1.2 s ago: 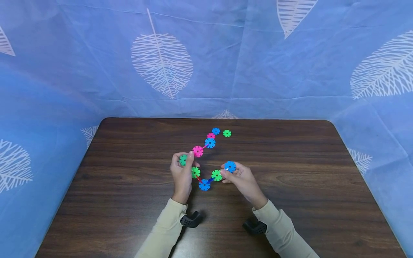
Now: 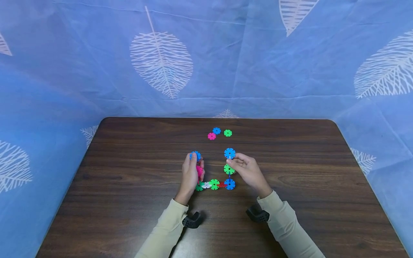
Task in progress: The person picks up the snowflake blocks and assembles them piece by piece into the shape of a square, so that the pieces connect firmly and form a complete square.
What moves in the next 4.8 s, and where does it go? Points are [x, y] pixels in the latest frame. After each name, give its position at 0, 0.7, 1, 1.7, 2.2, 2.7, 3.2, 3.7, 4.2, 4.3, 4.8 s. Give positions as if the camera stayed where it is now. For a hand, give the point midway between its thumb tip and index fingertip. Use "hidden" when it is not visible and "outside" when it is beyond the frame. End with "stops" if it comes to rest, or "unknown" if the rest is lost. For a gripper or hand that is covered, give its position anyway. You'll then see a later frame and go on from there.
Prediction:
green snowflake block: [228, 133] [228, 133] [228, 133] [228, 133] [230, 132] [239, 141] [232, 141] [210, 154] [204, 155] stops
left hand: [203, 156] [203, 157] [202, 156] [197, 155] [195, 152] [198, 153] [200, 154] [200, 155] [202, 155] stops
right hand: [232, 161] [232, 160] [235, 151] [236, 132] [235, 133] [244, 138] [239, 141] [218, 157] [212, 158] stops

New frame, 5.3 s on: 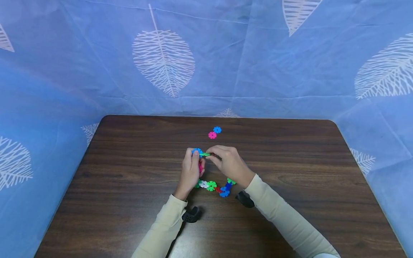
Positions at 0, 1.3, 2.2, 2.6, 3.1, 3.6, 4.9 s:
blue snowflake block: [217, 130] [217, 130] [222, 131] [231, 137] [231, 148] [217, 156] [212, 158]
right hand: [211, 157] [222, 128] [228, 130] [237, 135] [238, 145] [222, 153] [217, 156]

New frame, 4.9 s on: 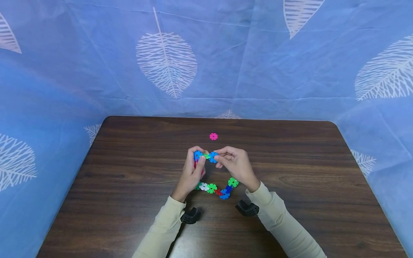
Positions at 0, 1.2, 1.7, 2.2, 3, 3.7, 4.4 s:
green snowflake block: [206, 156] [198, 155] [196, 154] [197, 152] [200, 152] stops
blue snowflake block: [214, 157] [205, 155] [204, 154] [203, 152] [207, 152] stops
pink snowflake block: [214, 136] [214, 136] [212, 135] [220, 135] [227, 146] [218, 153] [218, 154]
left hand: [209, 155] [200, 153] [199, 152] [199, 150] [203, 150] stops
right hand: [219, 156] [230, 137] [218, 135] [225, 135] [233, 145] [224, 155] [223, 157]

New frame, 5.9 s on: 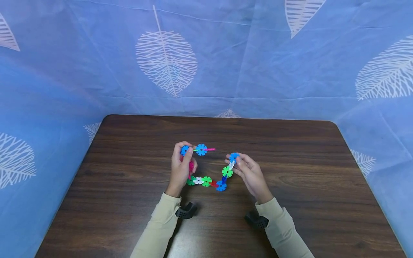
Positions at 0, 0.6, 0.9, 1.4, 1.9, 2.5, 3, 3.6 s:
green snowflake block: [194, 150] [193, 149] [193, 151] [194, 154] [195, 155] [196, 157] [199, 155] [204, 154]
blue snowflake block: [201, 150] [200, 149] [201, 150] [202, 151] [203, 152] [205, 153] [207, 153] [210, 154]
pink snowflake block: [211, 150] [210, 149] [210, 150] [211, 154] [212, 155] [213, 156] [216, 155] [219, 154]
left hand: [196, 147] [197, 148] [199, 150] [202, 154] [203, 154] [206, 156] [208, 154] [200, 151]
right hand: [239, 156] [232, 157] [230, 153] [227, 154] [226, 155] [228, 155] stops

